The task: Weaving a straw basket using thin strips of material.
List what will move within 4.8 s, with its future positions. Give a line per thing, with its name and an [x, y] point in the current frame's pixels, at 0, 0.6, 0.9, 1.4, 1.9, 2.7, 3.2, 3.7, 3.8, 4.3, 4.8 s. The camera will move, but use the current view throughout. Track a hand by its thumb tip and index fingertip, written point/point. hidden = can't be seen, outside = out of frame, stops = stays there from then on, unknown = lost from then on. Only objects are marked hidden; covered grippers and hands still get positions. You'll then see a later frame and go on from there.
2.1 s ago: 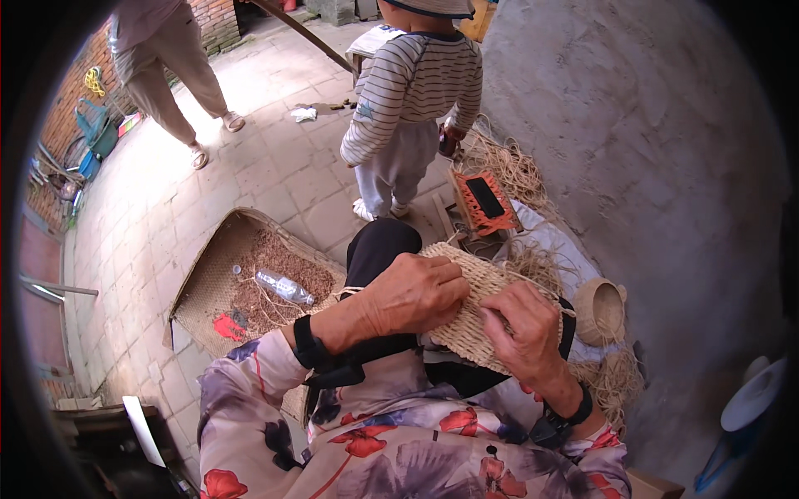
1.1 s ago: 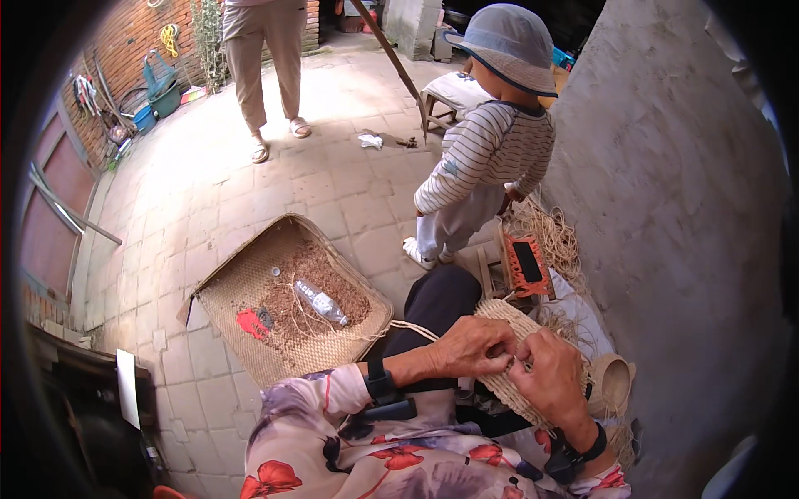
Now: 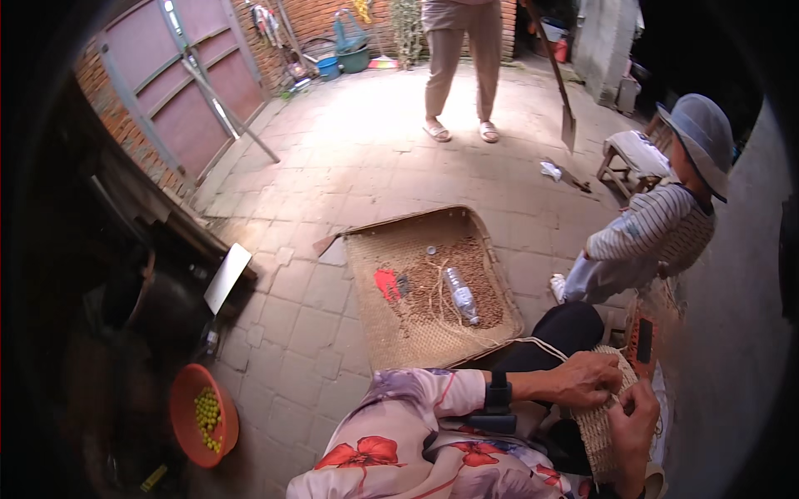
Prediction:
woven straw basket: [604, 418] [604, 408] [604, 402] [605, 405] [603, 404] [605, 408] [602, 418] [595, 414] [599, 405] [588, 423] [583, 413]
long doubled straw cord: [537, 343] [542, 344] [540, 341] [541, 342] [562, 358] [566, 357] [625, 459] [610, 470] [622, 473] [629, 469] [614, 476]
left hand: [602, 396]/[606, 388] [333, 245]/[318, 238] [257, 269]/[243, 266] [456, 277]/[456, 273] [552, 357]/[553, 345] [548, 351]/[545, 342] [628, 351]/[629, 342] [639, 378]/[628, 378] [641, 383]/[635, 381] [646, 418]/[645, 415] [593, 342]/[588, 344]

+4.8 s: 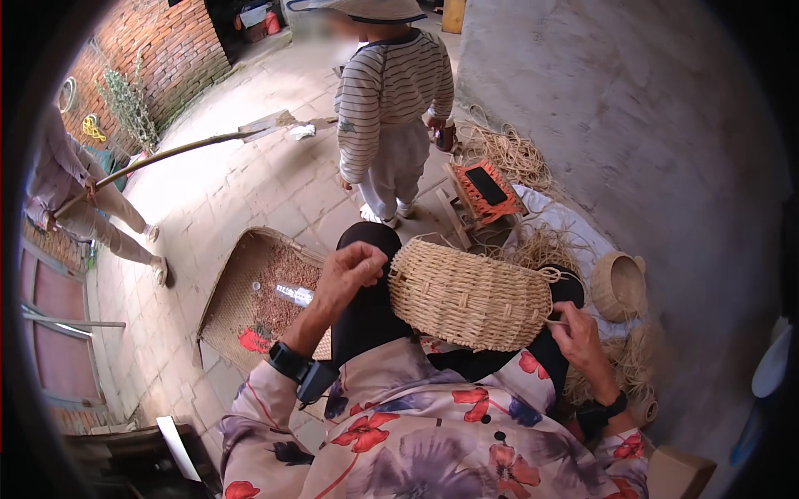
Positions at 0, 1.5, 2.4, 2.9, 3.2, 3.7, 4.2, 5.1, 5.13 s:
long doubled straw cord: [552, 322] [553, 324] [360, 262] [360, 274] [324, 286] [396, 284] [274, 262] [575, 271] [593, 261]
left hand: [382, 255]/[385, 258] [386, 282]/[384, 277] [321, 233]/[319, 222] [376, 279]/[364, 277] [209, 288]/[203, 292] [397, 291]/[383, 286] [185, 262]/[187, 276] [506, 225]/[494, 200] [501, 226]/[488, 198]
right hand: [556, 325]/[555, 313] [564, 323]/[558, 324] [562, 318]/[560, 321] [561, 315]/[559, 319] [563, 315]/[560, 318] [562, 313]/[559, 315] [562, 313]/[559, 316] [585, 300]/[561, 296] [606, 297]/[585, 294]

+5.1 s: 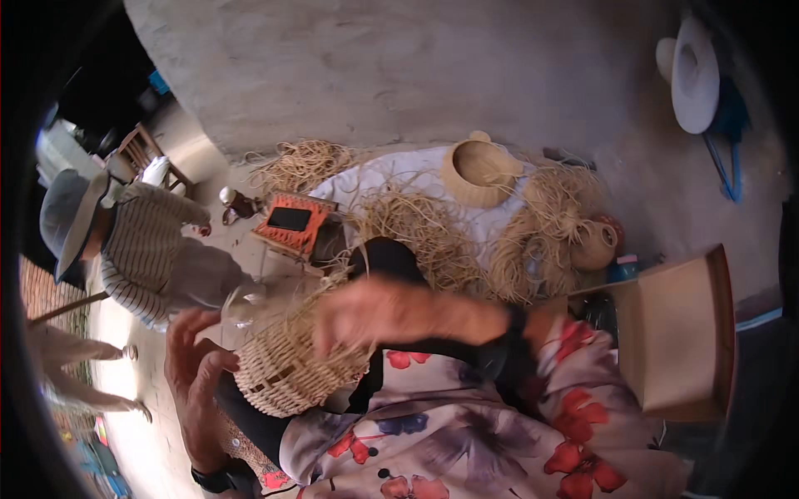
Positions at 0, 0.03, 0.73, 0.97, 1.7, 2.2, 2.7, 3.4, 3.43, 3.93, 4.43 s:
woven straw basket: [300, 358] [301, 356] [282, 368] [282, 369] [307, 349] [309, 348] [280, 356] [311, 353] [311, 353] [316, 346] [309, 352]
long doubled straw cord: [300, 312] [314, 278] [461, 261] [459, 268] [560, 184] [607, 195] [300, 242] [171, 492] [177, 495] [352, 466] [337, 469]
left hand: [209, 353]/[204, 326] [215, 348]/[208, 320] [220, 347]/[229, 356] [219, 349]/[227, 356] [240, 326]/[245, 341] [244, 330]/[251, 341] [263, 332]/[231, 288] [160, 493]/[162, 488] [167, 485]/[169, 481] [364, 472]/[362, 469] [339, 481]/[338, 479]
right hand: [325, 333]/[315, 339] [353, 299]/[344, 305] [456, 244]/[450, 249] [451, 258]/[449, 263] [561, 196]/[558, 191] [601, 205]/[600, 205] [334, 250]/[318, 240] [336, 276]/[330, 274] [335, 278]/[330, 276] [333, 280]/[331, 279] [318, 295]/[320, 291]

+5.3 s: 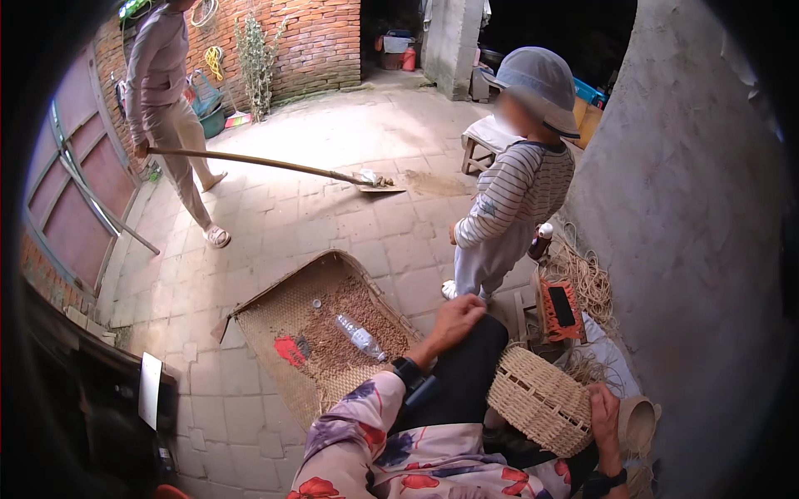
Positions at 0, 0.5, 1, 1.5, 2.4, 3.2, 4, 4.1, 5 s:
woven straw basket: [541, 400] [539, 405] [543, 404] [553, 395] [547, 407] [541, 403] [539, 401] [537, 401] [547, 381]
left hand: [478, 308]/[478, 307] [556, 363]/[546, 366] [544, 341]/[534, 356] [480, 289]/[486, 296] [557, 337]/[542, 357] [570, 370]/[563, 370] [556, 357]/[551, 352] [575, 376]/[566, 369] [541, 415]/[552, 400]
right hand: [594, 391]/[587, 395] [599, 379]/[585, 388] [611, 386]/[600, 387] [615, 402]/[610, 414] [624, 396]/[608, 406] [581, 411]/[581, 398] [584, 425]/[591, 421] [591, 421]/[598, 415] [592, 351]/[578, 358]

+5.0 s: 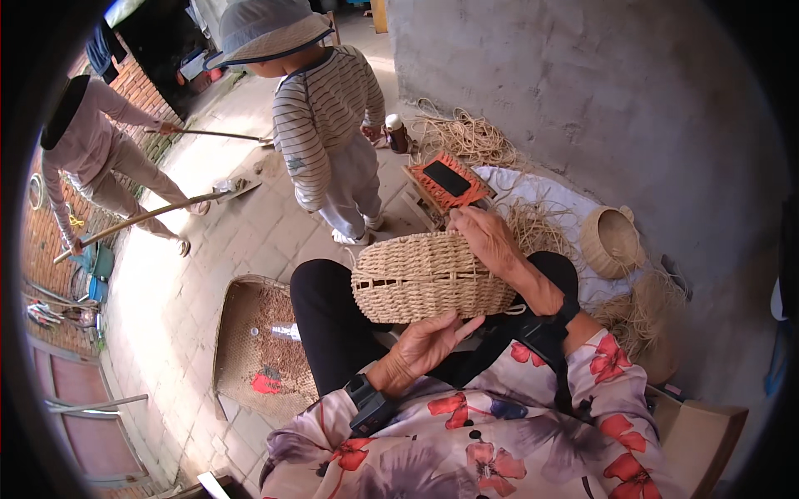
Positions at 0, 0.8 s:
left hand: [450, 314]/[460, 287] [395, 277]/[391, 267]
right hand: [458, 216]/[456, 230] [485, 276]/[477, 266]

